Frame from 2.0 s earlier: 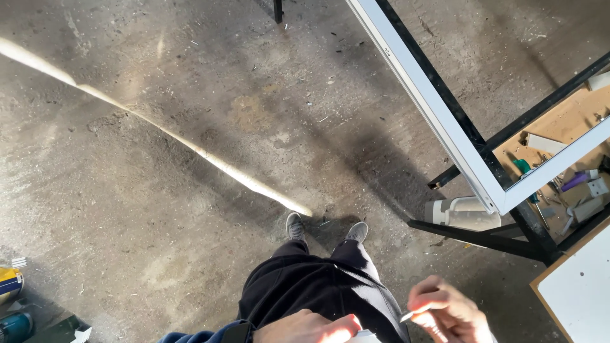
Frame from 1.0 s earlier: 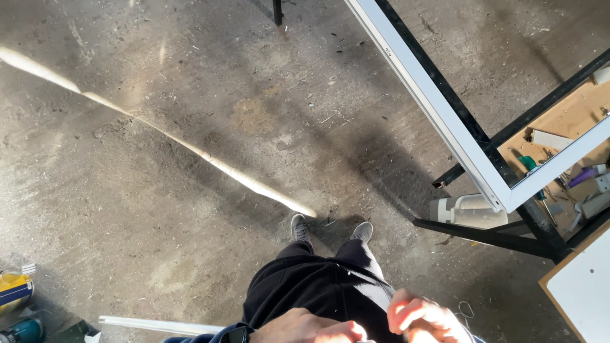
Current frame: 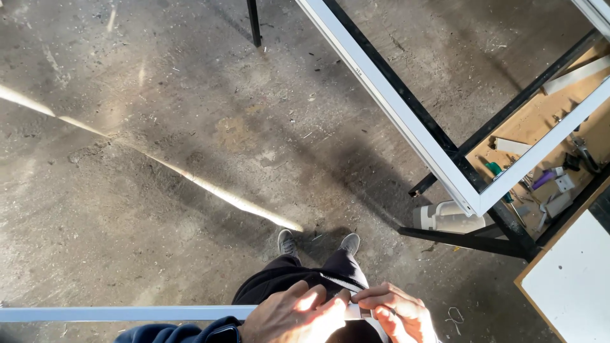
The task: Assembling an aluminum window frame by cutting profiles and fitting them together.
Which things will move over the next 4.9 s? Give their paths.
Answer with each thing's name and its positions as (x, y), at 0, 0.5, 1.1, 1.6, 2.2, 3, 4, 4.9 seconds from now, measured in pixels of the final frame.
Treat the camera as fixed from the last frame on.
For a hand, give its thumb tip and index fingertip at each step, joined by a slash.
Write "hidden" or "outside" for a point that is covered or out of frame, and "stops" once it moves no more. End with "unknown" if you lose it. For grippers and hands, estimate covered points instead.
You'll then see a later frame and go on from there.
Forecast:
long white aluminum strip: (172, 313) (350, 297) (318, 250) (352, 135) (342, 125) (328, 123) (326, 138) (322, 110)
small thin metal file: (367, 315) (386, 324) hidden hidden hidden (343, 105) (383, 85) hidden
left hand: (333, 325)/(341, 296) (334, 327)/(341, 301) (308, 254)/(310, 247) (347, 142)/(346, 128) (342, 131)/(339, 125) (322, 126)/(328, 116) (318, 140)/(327, 130) (321, 108)/(320, 120)
right hand: (370, 309)/(363, 307) (351, 312)/(360, 312) (336, 246)/(334, 242) unknown

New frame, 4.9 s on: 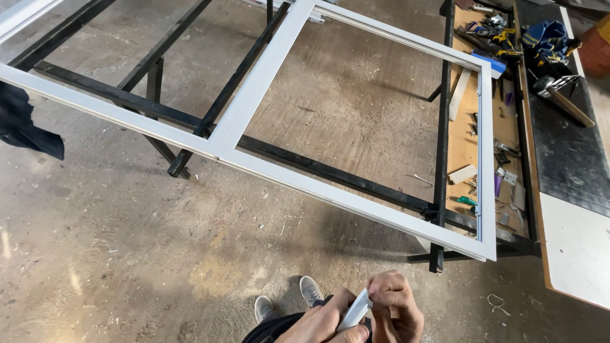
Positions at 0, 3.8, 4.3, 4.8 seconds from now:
long white aluminum strip: (356, 313) outside (0, 49) outside
right hand: (371, 299)/(373, 301) (11, 92)/(8, 85) (19, 24)/(17, 22) (12, 38)/(29, 37)

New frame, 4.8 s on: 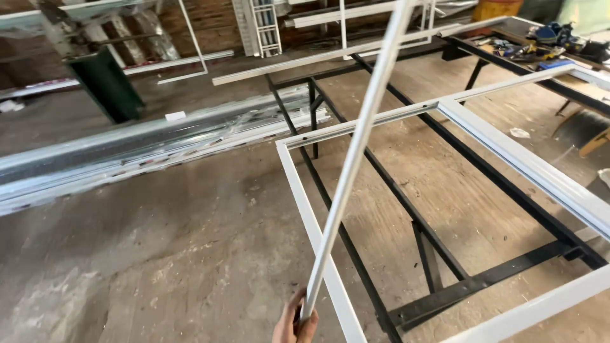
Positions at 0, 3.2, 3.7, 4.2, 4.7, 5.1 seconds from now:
long white aluminum strip: (357, 148) (361, 139) (377, 125) (369, 127) (369, 126) (372, 122)
left hand: (310, 300)/(300, 278) (364, 145)/(362, 143) (332, 145)/(337, 146) (319, 144)/(330, 147) stops
right hand: (343, 331)/(334, 316) (314, 154)/(325, 159) (309, 147)/(313, 157) (288, 154)/(296, 162) (296, 148)/(295, 163) (295, 148)/(295, 163)

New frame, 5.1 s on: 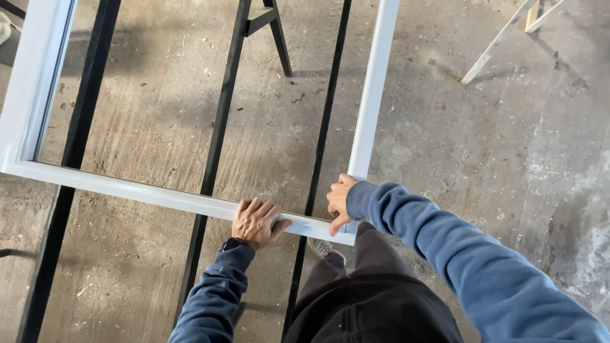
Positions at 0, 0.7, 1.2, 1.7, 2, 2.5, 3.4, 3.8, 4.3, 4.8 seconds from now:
long white aluminum strip: (186, 199) (198, 189) (210, 184) (217, 192) (226, 193) (224, 195) (187, 189) (170, 191) (181, 184) (161, 179)
left hand: (292, 222)/(275, 215) (291, 216)/(279, 205) (293, 217)/(279, 205) (297, 216)/(279, 205) (297, 216)/(279, 204) (303, 233)/(291, 202) (263, 215)/(253, 200) (260, 216)/(251, 202) (153, 190)/(114, 171) (112, 182)/(80, 165)
right hand: (334, 238)/(344, 219) (333, 233)/(345, 216) (330, 231)/(334, 219) (332, 225)/(338, 219) (331, 225)/(337, 217) (334, 232)/(343, 216) (335, 230)/(341, 211) (337, 226)/(338, 202) (198, 176)/(195, 167) (121, 164)/(130, 160)

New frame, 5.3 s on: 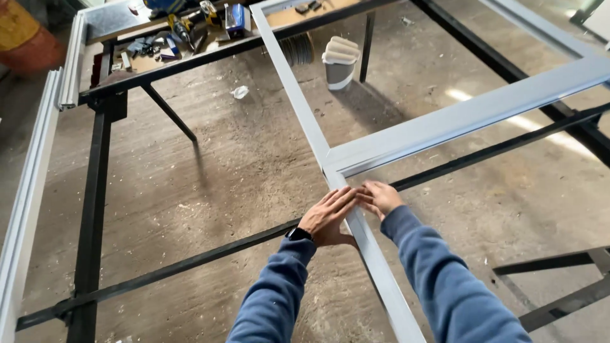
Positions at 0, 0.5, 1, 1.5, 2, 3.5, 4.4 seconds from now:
long white aluminum strip: (386, 281) (373, 274) (376, 289) (382, 293) (383, 294) (379, 267) (367, 252)
left hand: (357, 246)/(357, 198) (355, 242)/(350, 191) (356, 247)/(350, 194) (361, 243)/(355, 197) (363, 243)/(357, 196) (358, 178)/(354, 156) (338, 182)/(327, 145)
right hand: (368, 184)/(362, 186) (342, 164)/(348, 167) (348, 169)/(352, 176) (355, 167)/(365, 172) (348, 166)/(355, 175) (360, 173)/(355, 155) (347, 185)/(344, 163)

